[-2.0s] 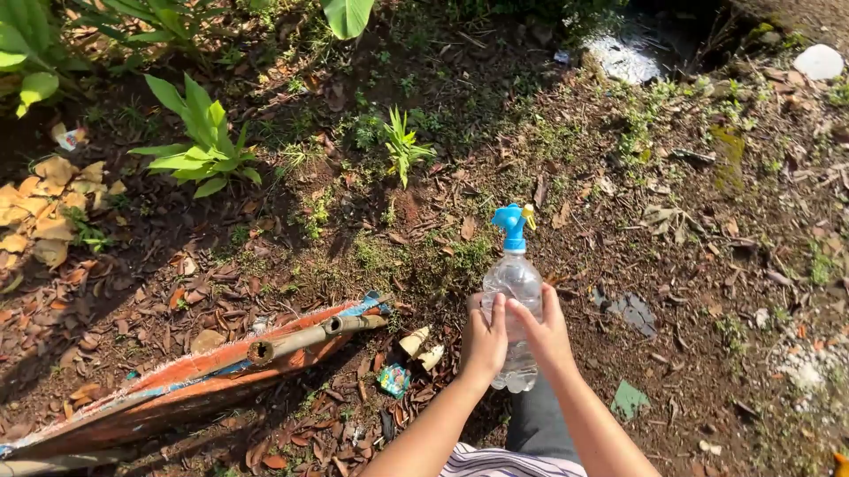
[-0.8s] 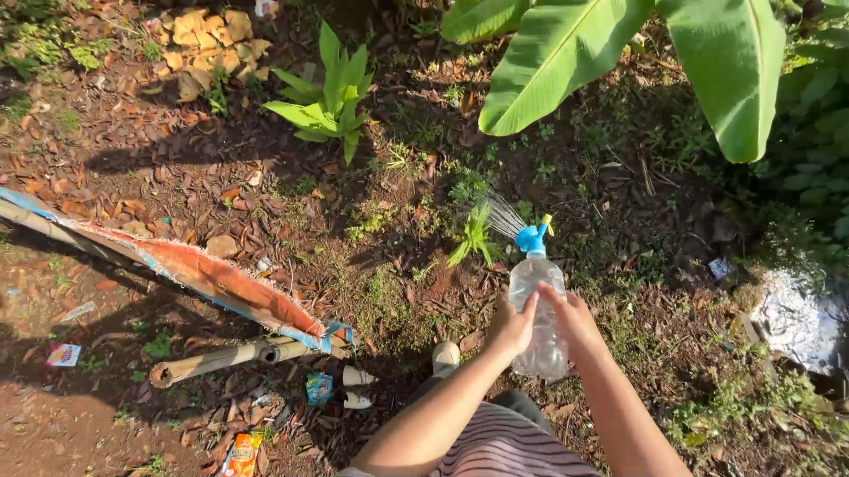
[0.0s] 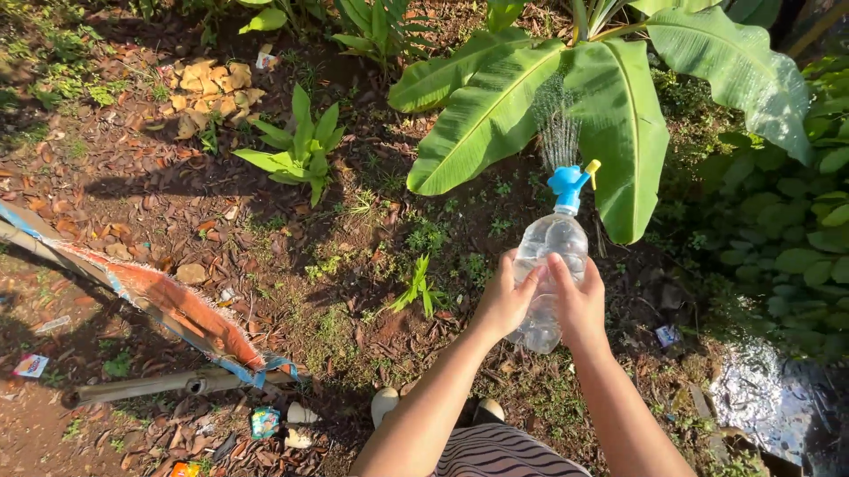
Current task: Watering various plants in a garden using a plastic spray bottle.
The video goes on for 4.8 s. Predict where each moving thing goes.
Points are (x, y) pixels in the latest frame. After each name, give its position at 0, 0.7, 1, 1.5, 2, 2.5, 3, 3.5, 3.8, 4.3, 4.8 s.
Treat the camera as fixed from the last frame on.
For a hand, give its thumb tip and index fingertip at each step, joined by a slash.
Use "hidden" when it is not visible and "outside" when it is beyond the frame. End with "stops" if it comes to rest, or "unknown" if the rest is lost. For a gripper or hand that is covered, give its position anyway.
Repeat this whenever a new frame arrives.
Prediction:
clear plastic bottle with blue sprinkler cap: (550, 265) (619, 278) (623, 294) (657, 316) outside outside outside outside outside outside outside
left hand: (545, 263)/(524, 257) (632, 265)/(595, 271) (617, 270)/(599, 286) (674, 294)/(632, 294) outside outside outside outside outside outside outside
right hand: (543, 253)/(553, 253) (625, 249)/(632, 271) (632, 278)/(639, 303) (666, 295)/(666, 335) outside outside outside outside outside outside outside

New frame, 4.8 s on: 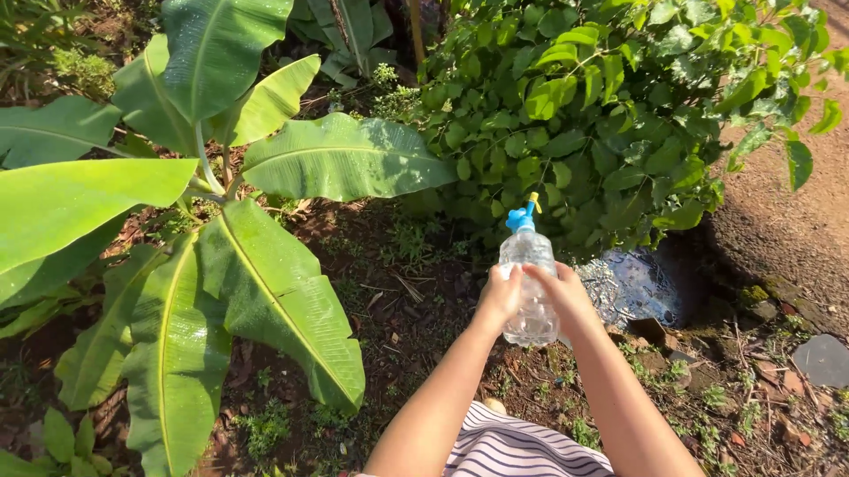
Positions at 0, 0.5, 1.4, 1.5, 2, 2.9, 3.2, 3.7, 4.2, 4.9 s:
clear plastic bottle with blue sprinkler cap: (528, 278) (619, 261) (583, 303) (569, 308) (587, 266) (456, 301) (356, 315) (300, 362) (294, 433) outside
left hand: (523, 265)/(508, 269) (594, 271)/(585, 231) (585, 295)/(561, 291) (575, 299)/(549, 296) (581, 274)/(560, 249) (454, 290)/(435, 296) (352, 337)/(332, 322) (301, 401)/(267, 389) (281, 449)/(277, 451) outside
right hand: (511, 263)/(538, 264) (605, 270)/(654, 250) (573, 281)/(594, 290) (569, 288)/(594, 303) (581, 268)/(615, 254) (450, 289)/(477, 281) (351, 329)/(369, 288) (319, 383)/(319, 328) (271, 442)/(302, 390) outside

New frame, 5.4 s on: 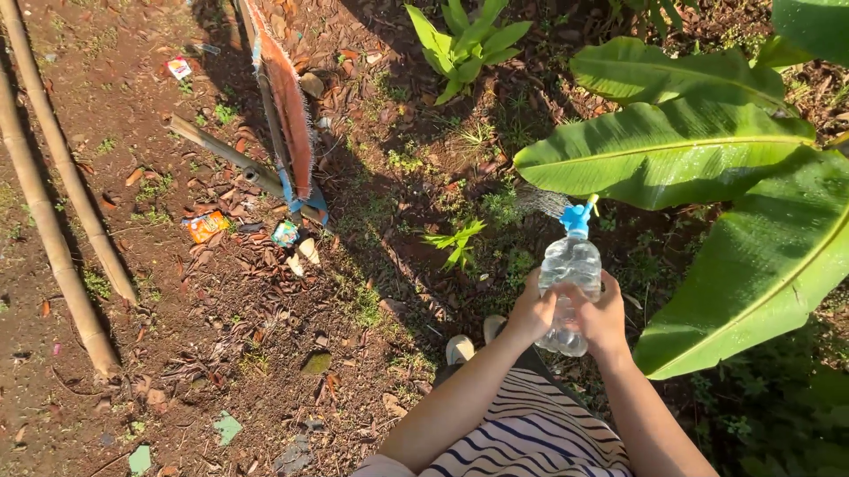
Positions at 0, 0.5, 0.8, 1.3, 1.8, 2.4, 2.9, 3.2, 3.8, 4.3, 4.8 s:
clear plastic bottle with blue sprinkler cap: (570, 282) (599, 262) (596, 261) (568, 255) (530, 245) (558, 215) (524, 187) (456, 142) (413, 72) outside outside
left hand: (555, 287)/(539, 271) (585, 270)/(565, 251) (586, 267)/(564, 253) (560, 257)/(538, 250) (523, 253)/(500, 246) (561, 236)/(528, 213) (521, 200)/(494, 187) (448, 145)/(432, 137) (403, 67)/(399, 72) outside/(421, 9) outside
right hand: (556, 281)/(593, 269) (595, 265)/(625, 251) (593, 259)/(619, 250) (570, 246)/(590, 238) (532, 247)/(552, 230) (546, 216)/(574, 194) (524, 188)/(545, 152) (458, 141)/(483, 116) (406, 57)/(440, 48) outside outside

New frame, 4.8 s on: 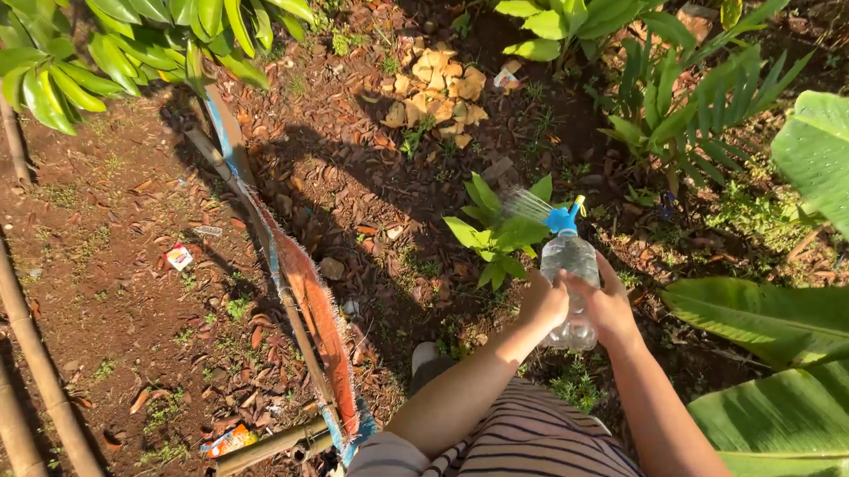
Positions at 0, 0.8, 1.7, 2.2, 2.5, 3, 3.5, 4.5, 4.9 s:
clear plastic bottle with blue sprinkler cap: (568, 280) (570, 277) (556, 277) (567, 262) (576, 248) (650, 216) (808, 135) outside outside
left hand: (561, 272)/(545, 283) (567, 274)/(547, 278) (552, 273)/(533, 275) (566, 251)/(544, 256) (569, 234)/(551, 241) (642, 201)/(613, 209) (808, 117)/(747, 136) outside outside
right hand: (564, 273)/(593, 251) (563, 263)/(605, 252) (554, 265)/(591, 256) (570, 246)/(607, 248) (579, 237)/(620, 239) (655, 197)/(696, 200) (816, 116)/(845, 109) outside outside

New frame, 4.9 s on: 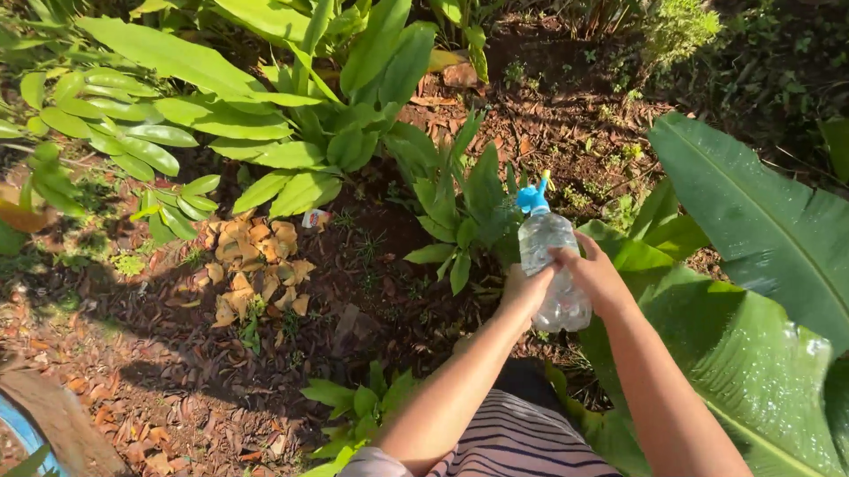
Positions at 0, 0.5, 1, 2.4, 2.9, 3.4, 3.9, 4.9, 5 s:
clear plastic bottle with blue sprinkler cap: (550, 260) (539, 203) (524, 199) (437, 187) (515, 202) (496, 167) (595, 84) outside outside
left hand: (583, 253)/(543, 266) (551, 203)/(523, 218) (532, 189)/(510, 222) (444, 187)/(429, 208) (525, 192)/(505, 221) (508, 154)/(476, 180) (609, 69)/(565, 99) outside outside
right hand: (555, 249)/(573, 231) (534, 194)/(559, 185) (514, 195)/(526, 173) (419, 182)/(434, 147) (504, 194)/(522, 179) (492, 154)/(520, 155) (598, 62)/(614, 75) outside outside

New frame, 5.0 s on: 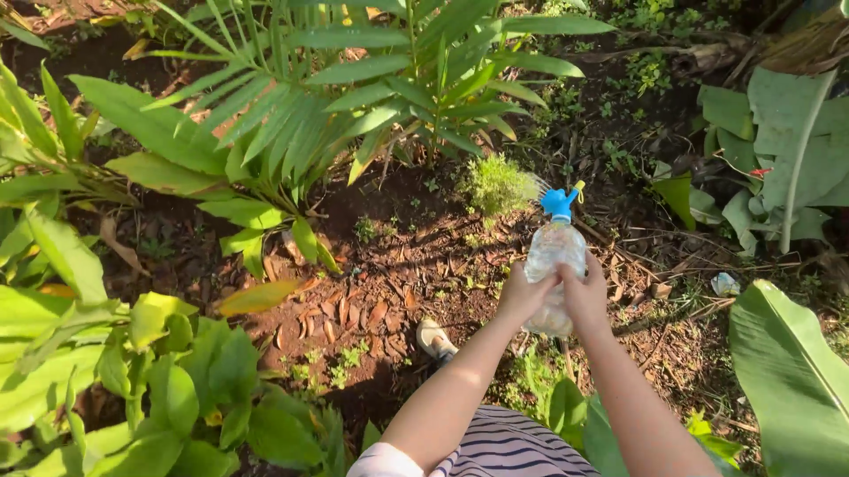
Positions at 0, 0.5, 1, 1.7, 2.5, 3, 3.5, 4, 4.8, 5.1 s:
clear plastic bottle with blue sprinkler cap: (554, 264) (475, 205) (299, 189) (170, 280) (206, 229) (240, 173) (257, 205) (244, 196) (226, 183) (214, 182)
left hand: (572, 270)/(531, 269) (478, 202)/(455, 216) (301, 187)/(297, 208) (172, 279)/(180, 308) (205, 216)/(214, 253) (234, 161)/(246, 193) (243, 189)/(258, 224) (252, 188)/(251, 216) (231, 175)/(228, 204) (209, 172)/(210, 201)
right hand: (557, 261)/(580, 250) (476, 199)/(502, 192) (294, 190)/(310, 157) (173, 281)/(157, 256) (194, 246)/(197, 219) (221, 166)/(243, 150) (240, 189)/(265, 191) (241, 185)/(253, 175) (202, 184)/(245, 170) (204, 181)/(238, 169)

